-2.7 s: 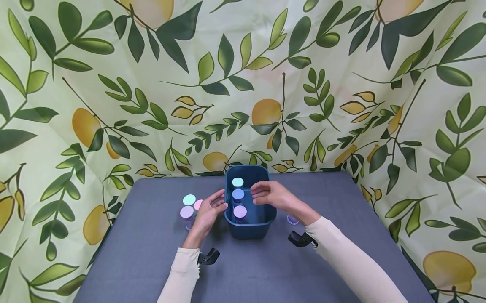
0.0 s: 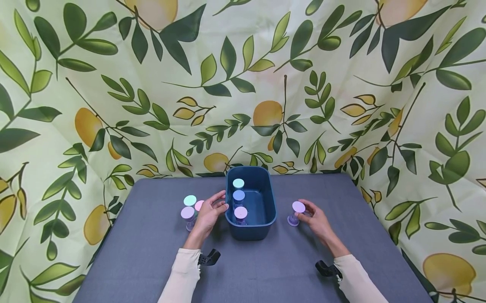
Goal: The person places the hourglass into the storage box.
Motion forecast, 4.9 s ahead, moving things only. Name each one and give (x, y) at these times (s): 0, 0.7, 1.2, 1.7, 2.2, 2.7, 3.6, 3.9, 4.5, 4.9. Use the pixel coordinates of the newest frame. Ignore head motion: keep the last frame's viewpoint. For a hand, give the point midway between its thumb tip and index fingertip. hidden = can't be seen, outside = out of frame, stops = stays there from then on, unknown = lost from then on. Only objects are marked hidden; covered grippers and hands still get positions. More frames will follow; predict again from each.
purple hourglass: (296, 214) (297, 210) (296, 198) (285, 187) (272, 181) (260, 184) (256, 189) (254, 186) (252, 180) (251, 181)
right hand: (300, 209) (302, 205) (302, 192) (291, 182) (276, 175) (263, 178) (257, 184) (255, 180) (254, 173) (253, 174)

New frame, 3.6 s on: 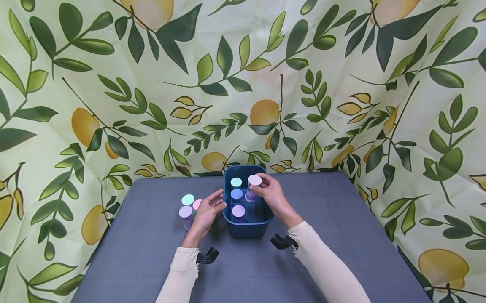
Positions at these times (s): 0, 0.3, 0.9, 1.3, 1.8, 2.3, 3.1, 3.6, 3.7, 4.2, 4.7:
purple hourglass: (253, 188) (251, 184) (249, 179) (249, 179) (248, 181) (249, 182) (247, 185) stops
right hand: (254, 182) (252, 179) (251, 172) (250, 173) (249, 174) (251, 176) (248, 182) (250, 180) (250, 179) (252, 173) (255, 166)

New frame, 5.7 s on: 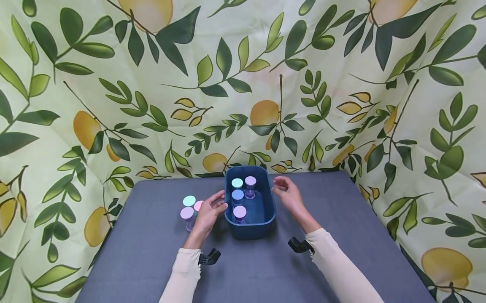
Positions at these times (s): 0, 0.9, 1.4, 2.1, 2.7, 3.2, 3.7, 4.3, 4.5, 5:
left hand: (227, 199) (227, 199) (227, 199) (214, 204) (176, 211) (177, 215) (187, 217) stops
right hand: (276, 185) (275, 195) stops

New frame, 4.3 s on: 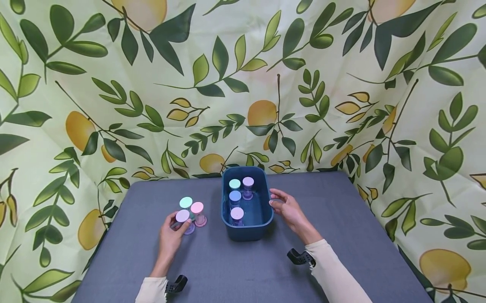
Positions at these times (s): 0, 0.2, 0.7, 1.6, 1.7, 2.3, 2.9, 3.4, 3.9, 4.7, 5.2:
purple hourglass: (185, 222) (184, 224) (183, 223) (202, 196) (207, 193) (226, 189) (244, 195) (251, 205) (254, 210) (256, 216) (257, 219)
left hand: (184, 219) (183, 221) (183, 220) (204, 190) (209, 188) (230, 182) (249, 191) (255, 202) (259, 208) (263, 216) (263, 219)

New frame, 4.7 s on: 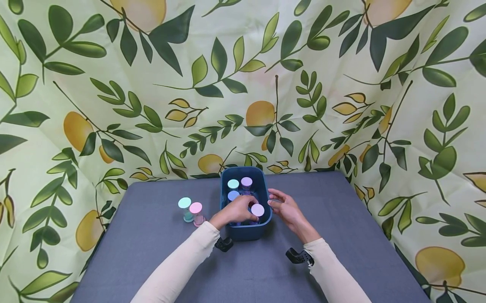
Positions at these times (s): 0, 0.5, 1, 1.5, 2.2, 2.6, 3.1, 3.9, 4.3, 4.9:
left hand: (261, 216) (262, 219) (260, 220) (259, 215) (240, 197) (216, 190) (188, 188) (180, 203) (183, 206) (186, 206)

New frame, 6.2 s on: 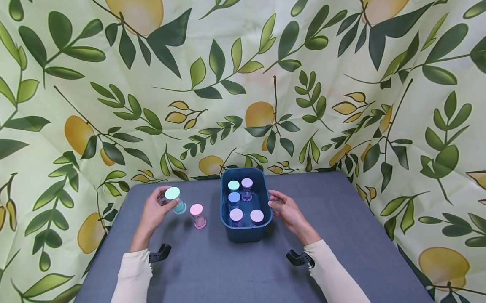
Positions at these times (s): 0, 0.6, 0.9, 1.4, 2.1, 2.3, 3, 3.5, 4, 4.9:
mint green hourglass: (176, 200) (182, 197) (191, 194) (210, 187) (232, 183) (238, 184) (246, 195) (247, 202) (247, 206) (249, 211)
left hand: (176, 196) (182, 192) (192, 189) (213, 181) (237, 176) (242, 178) (251, 190) (251, 199) (253, 204) (254, 208)

